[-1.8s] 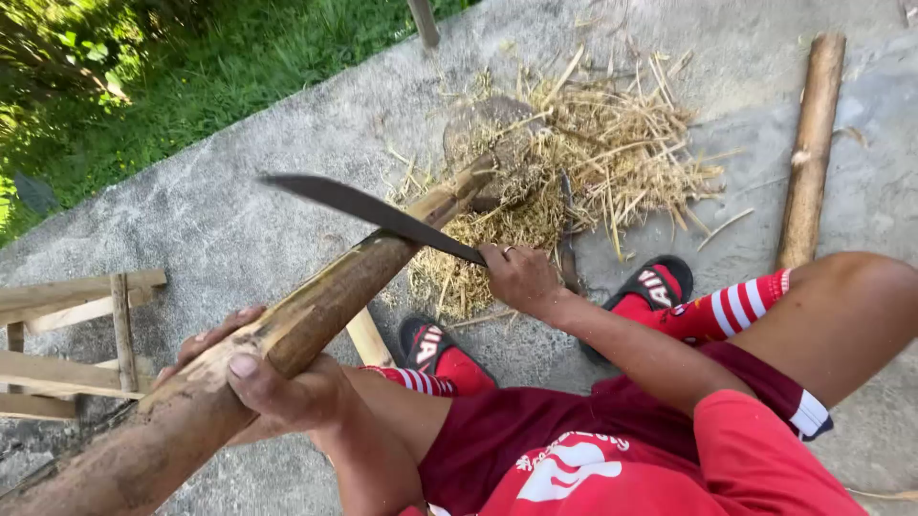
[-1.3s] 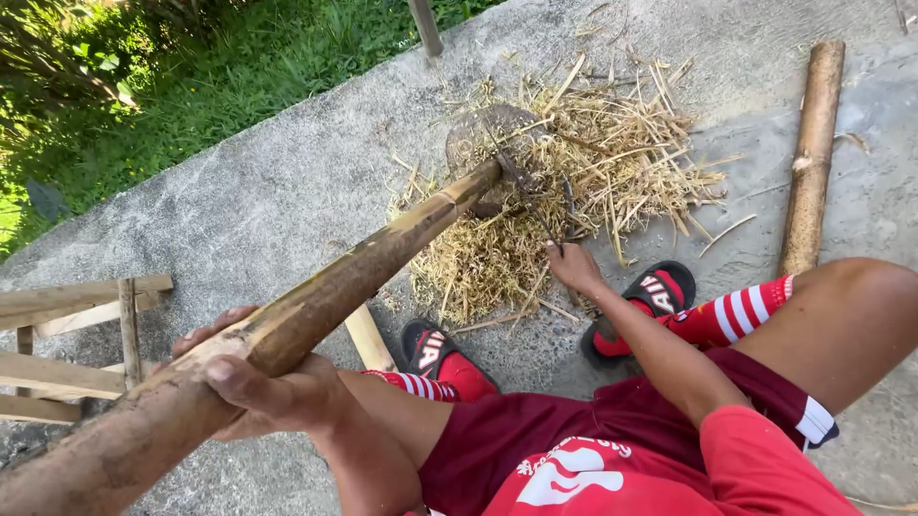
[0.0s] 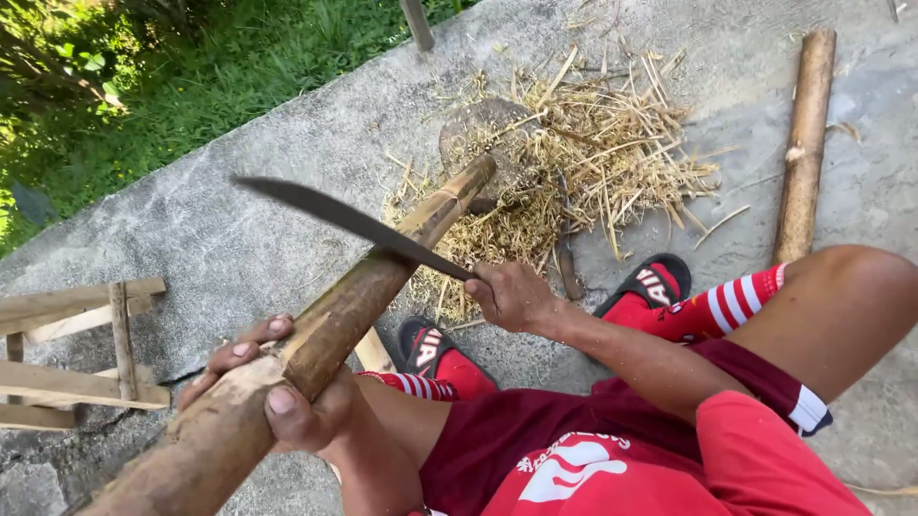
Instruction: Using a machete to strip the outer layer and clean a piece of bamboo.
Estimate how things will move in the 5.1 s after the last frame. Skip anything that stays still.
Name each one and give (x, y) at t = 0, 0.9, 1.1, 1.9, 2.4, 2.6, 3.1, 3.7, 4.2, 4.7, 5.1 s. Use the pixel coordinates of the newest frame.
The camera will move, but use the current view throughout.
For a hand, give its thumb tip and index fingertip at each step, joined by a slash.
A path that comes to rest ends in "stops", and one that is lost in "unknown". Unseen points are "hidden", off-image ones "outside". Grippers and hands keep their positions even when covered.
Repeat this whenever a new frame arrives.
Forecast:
hollow bamboo pole: (313, 347) (303, 350) (302, 345) (312, 342) (311, 346) (312, 346) (319, 342) (316, 349) (309, 339) (292, 333) (302, 339)
machete: (394, 242) (429, 213) (431, 205) (437, 205) (445, 203) (420, 233) (415, 228) (457, 210) (454, 200) (515, 189) (420, 224)
left hand: (271, 382)/(181, 391) (253, 397)/(157, 398) (252, 384)/(168, 385) (265, 385)/(181, 372) (257, 388)/(179, 375) (262, 394)/(177, 376) (269, 401)/(191, 381) (263, 400)/(186, 388) (253, 387)/(166, 372) (236, 374)/(148, 373) (238, 381)/(159, 382)
right hand: (468, 281)/(487, 288) (482, 247)/(499, 261) (482, 260)/(499, 281) (485, 259)/(502, 278) (491, 249)/(508, 276) (485, 267)/(503, 281) (486, 270)/(498, 284) (499, 250)/(514, 277) (497, 251)/(512, 279) (537, 234)/(536, 255) (480, 268)/(495, 284)

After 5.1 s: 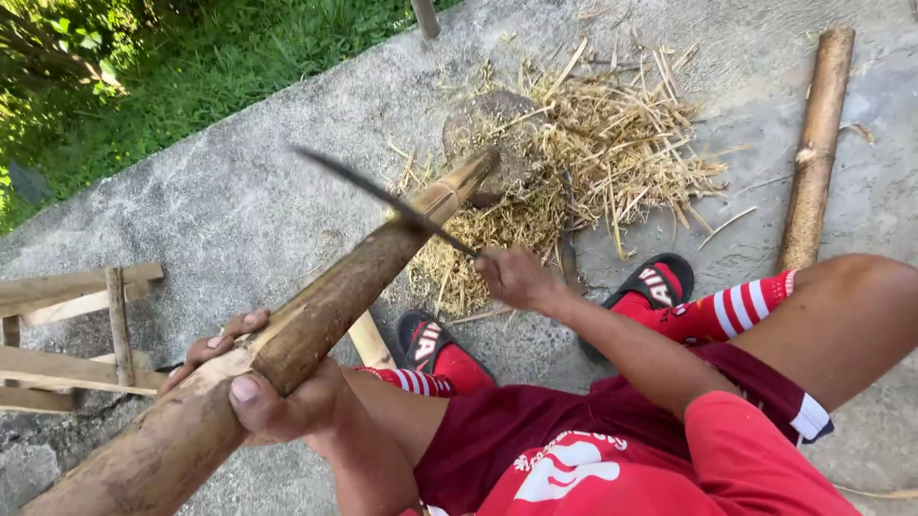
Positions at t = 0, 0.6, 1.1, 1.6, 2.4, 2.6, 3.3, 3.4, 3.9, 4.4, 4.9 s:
hollow bamboo pole: (301, 334) (297, 335) (297, 327) (298, 330) (294, 322) (290, 320) (248, 265) (274, 236) (317, 185) (317, 187) (360, 176)
machete: (419, 219) (441, 195) (439, 198) (424, 213) (442, 194) (492, 178) (550, 212) (547, 212) (546, 218) (537, 213) (514, 191)
left hand: (237, 377)/(157, 378) (234, 373)/(155, 374) (234, 375)/(153, 382) (233, 366)/(152, 383) (223, 360)/(133, 384) (212, 363)/(117, 394) (190, 299)/(164, 291) (249, 244)/(223, 248) (296, 192)/(256, 194) (215, 246)/(193, 268) (304, 238)/(235, 247)
right hand: (480, 263)/(495, 279) (488, 245)/(502, 268) (480, 258)/(499, 274) (477, 259)/(481, 267) (491, 242)/(503, 264) (514, 220)/(523, 249) (558, 246)/(553, 253) (554, 248)/(552, 255) (546, 252)/(552, 261) (543, 252)/(538, 253) (521, 223)/(524, 246)

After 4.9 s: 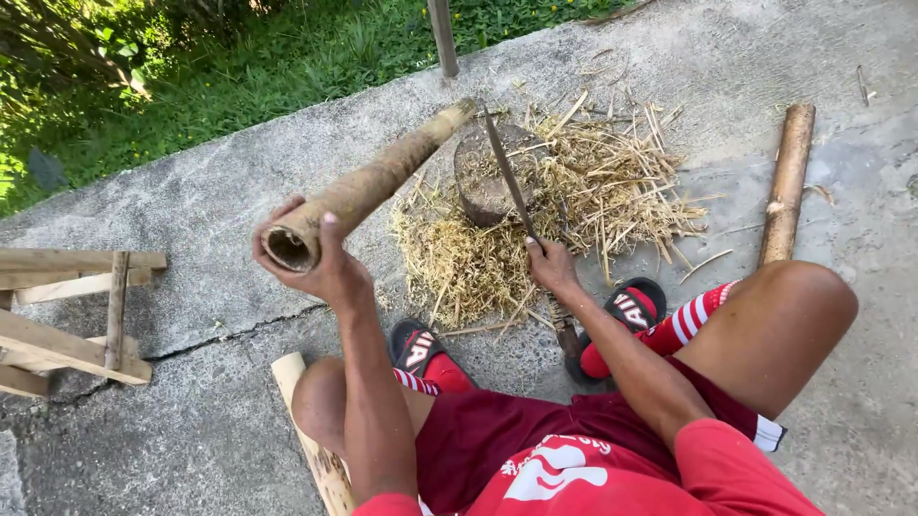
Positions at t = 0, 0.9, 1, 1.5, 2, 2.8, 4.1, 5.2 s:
hollow bamboo pole: (393, 166) (423, 184) (437, 187) (395, 197) (404, 222) (407, 237) (417, 237) (415, 232)
machete: (522, 209) (497, 189) (465, 195) (455, 205) (379, 240) (382, 282) (409, 239) (398, 258)
left hand: (335, 215)/(270, 217) (395, 250)/(341, 230) (418, 258)/(372, 231) (342, 270)/(275, 267) (372, 298)/(296, 300) (391, 322)/(325, 331) (402, 321)/(344, 323) (396, 321)/(341, 319)
right hand: (526, 240)/(527, 262) (530, 247)/(515, 261) (513, 254)/(506, 267) (505, 262)/(495, 262) (458, 291)/(458, 301) (466, 298)/(478, 303) (472, 279)/(481, 289) (467, 292)/(480, 301)

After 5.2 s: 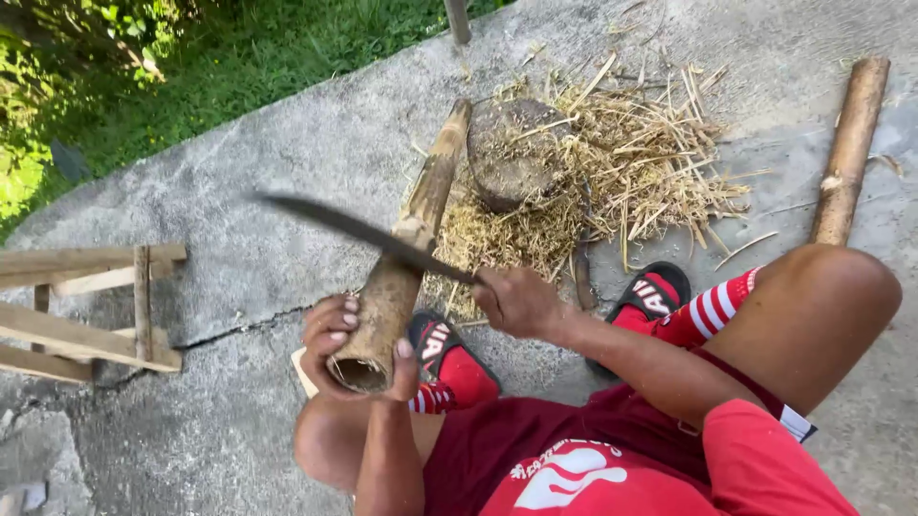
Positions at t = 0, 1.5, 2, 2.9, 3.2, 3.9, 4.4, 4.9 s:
machete: (404, 251) (423, 203) (472, 198) (405, 251) (398, 254) (421, 226) (391, 258) (415, 226)
left hand: (394, 335)/(337, 334) (394, 338)/(328, 332) (386, 336)/(315, 335) (387, 334)/(322, 330) (387, 331)/(319, 332) (394, 329)/(328, 333) stops
right hand: (476, 286)/(492, 292) (477, 266)/(496, 274) (512, 236)/(520, 259) (472, 292)/(485, 294) (467, 297)/(482, 298) (479, 284)/(492, 292) (462, 286)/(478, 284) (476, 280)/(491, 293)

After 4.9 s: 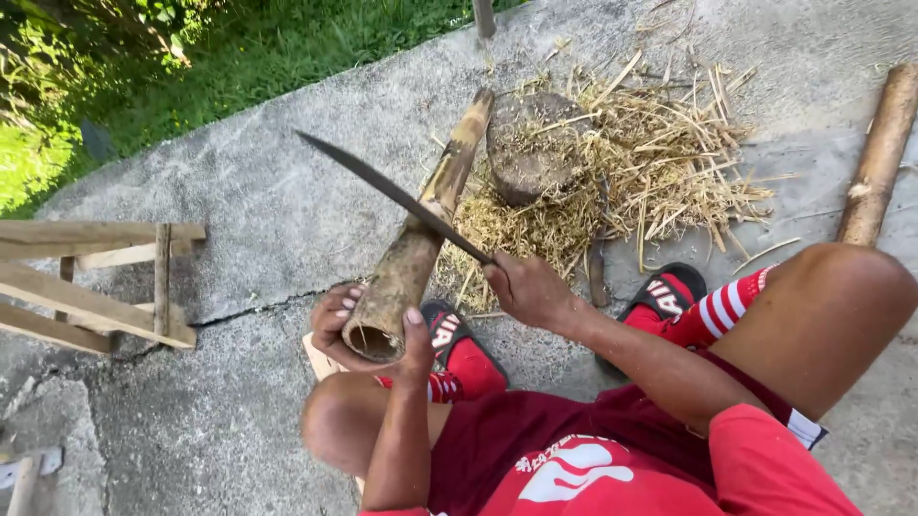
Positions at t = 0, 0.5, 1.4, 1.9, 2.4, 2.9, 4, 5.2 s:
hollow bamboo pole: (430, 218) (426, 222) (419, 209) (426, 213) (415, 206) (419, 217) stops
machete: (427, 216) (418, 251) (435, 200) (427, 234) (486, 185) (400, 265) (417, 234) (434, 221)
left hand: (403, 306)/(339, 313) (409, 312)/(344, 319) (404, 309)/(340, 311) (407, 316)/(343, 311) (392, 312)/(317, 301) (401, 304)/(334, 305) (401, 295)/(336, 298) (404, 301)/(339, 311)
right hand: (487, 272)/(500, 286) (488, 280)/(502, 289) (496, 248)/(507, 267) (492, 261)/(503, 274) (517, 232)/(522, 247) (472, 296)/(476, 282) (484, 277)/(490, 273) (488, 268)/(500, 276)

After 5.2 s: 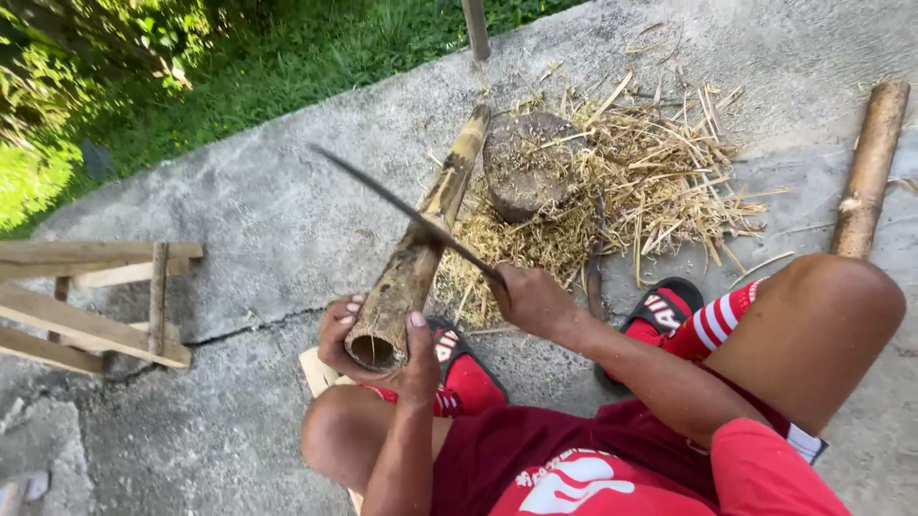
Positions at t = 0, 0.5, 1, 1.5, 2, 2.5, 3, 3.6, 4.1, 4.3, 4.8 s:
machete: (438, 232) (417, 267) (446, 218) (441, 218) (428, 265) (431, 246) (422, 246) (431, 249) (426, 244) (440, 231) (432, 247)

